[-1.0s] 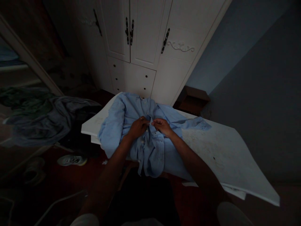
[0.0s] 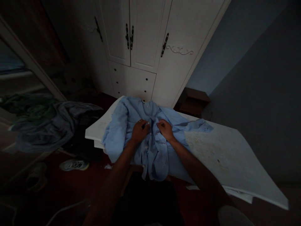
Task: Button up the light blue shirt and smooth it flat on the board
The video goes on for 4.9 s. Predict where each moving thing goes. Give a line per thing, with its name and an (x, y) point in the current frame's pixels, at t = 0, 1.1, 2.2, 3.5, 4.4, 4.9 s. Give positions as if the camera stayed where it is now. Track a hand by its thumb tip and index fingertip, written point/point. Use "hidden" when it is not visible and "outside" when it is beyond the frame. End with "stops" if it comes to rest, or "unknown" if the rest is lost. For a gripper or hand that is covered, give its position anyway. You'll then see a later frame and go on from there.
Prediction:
right hand: (158, 124)/(157, 125) (148, 129)/(151, 125) (153, 129)/(149, 127) (152, 127)/(150, 128) (154, 126)/(152, 126) (154, 126)/(153, 126)

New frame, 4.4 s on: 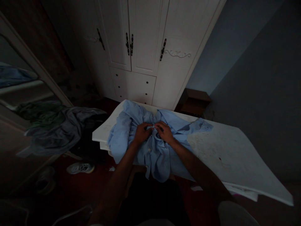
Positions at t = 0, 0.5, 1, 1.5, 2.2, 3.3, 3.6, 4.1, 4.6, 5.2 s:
left hand: (153, 128)/(153, 126) (154, 127)/(154, 126) (152, 126)/(153, 127) (146, 123)/(145, 123) (151, 126)/(150, 123) (152, 125)/(153, 124) stops
right hand: (155, 126)/(154, 127) (156, 126)/(155, 127) (156, 126)/(154, 127) (157, 127)/(156, 128) (158, 131)/(158, 132) (154, 124)/(155, 127) (153, 124)/(154, 127) (151, 126)/(150, 123) (153, 125)/(151, 126) (154, 123)/(154, 127)

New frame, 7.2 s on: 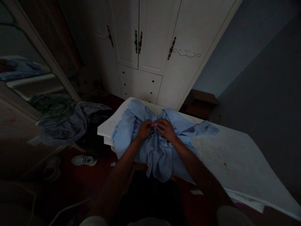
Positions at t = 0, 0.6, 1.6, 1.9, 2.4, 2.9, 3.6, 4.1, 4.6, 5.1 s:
left hand: (153, 125)/(154, 127) (155, 123)/(155, 122) (152, 122)/(152, 124) (149, 122)/(150, 120) (155, 125)/(156, 122) (156, 125)/(158, 125) stops
right hand: (155, 127)/(153, 123) (157, 125)/(155, 123) (160, 123)/(158, 122) (167, 122)/(165, 122) (158, 125)/(159, 122) (158, 124)/(157, 125) (159, 122)/(159, 124) (159, 126)/(157, 125) stops

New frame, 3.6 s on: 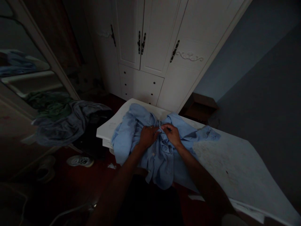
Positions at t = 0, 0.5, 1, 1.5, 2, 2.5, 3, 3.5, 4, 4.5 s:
left hand: (159, 132)/(160, 129) (156, 131)/(159, 129) (160, 130)/(159, 130) (160, 130)/(159, 130) (157, 131)/(158, 130) (155, 130)/(157, 129) (154, 129)/(155, 132) stops
right hand: (161, 126)/(161, 128) (160, 130)/(159, 128) (161, 131)/(158, 128) (160, 130)/(159, 129) (160, 130)/(159, 131) (158, 130)/(157, 129) (157, 131)/(156, 130) (158, 134)/(156, 132) stops

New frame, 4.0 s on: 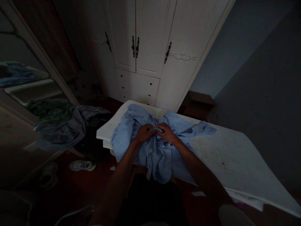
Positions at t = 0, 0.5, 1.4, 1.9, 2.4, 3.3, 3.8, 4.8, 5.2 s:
left hand: (154, 130)/(153, 132) (153, 129)/(152, 132) (156, 130)/(154, 131) (154, 130)/(154, 129) (157, 130)/(155, 128) (155, 130)/(154, 129) (154, 132)/(154, 129) (154, 130)/(154, 129) (153, 128)/(153, 126)

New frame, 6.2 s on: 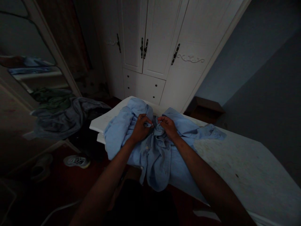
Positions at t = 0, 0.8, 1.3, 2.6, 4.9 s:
light blue button-up shirt: (156, 142) (157, 143) (156, 145) (154, 122) (148, 133)
left hand: (152, 126)/(151, 124) (126, 116)/(122, 114) (131, 119)/(126, 111) (145, 25)/(148, 22) (132, 94)/(128, 90)
right hand: (159, 123)/(158, 121) (187, 113)/(185, 114) unknown

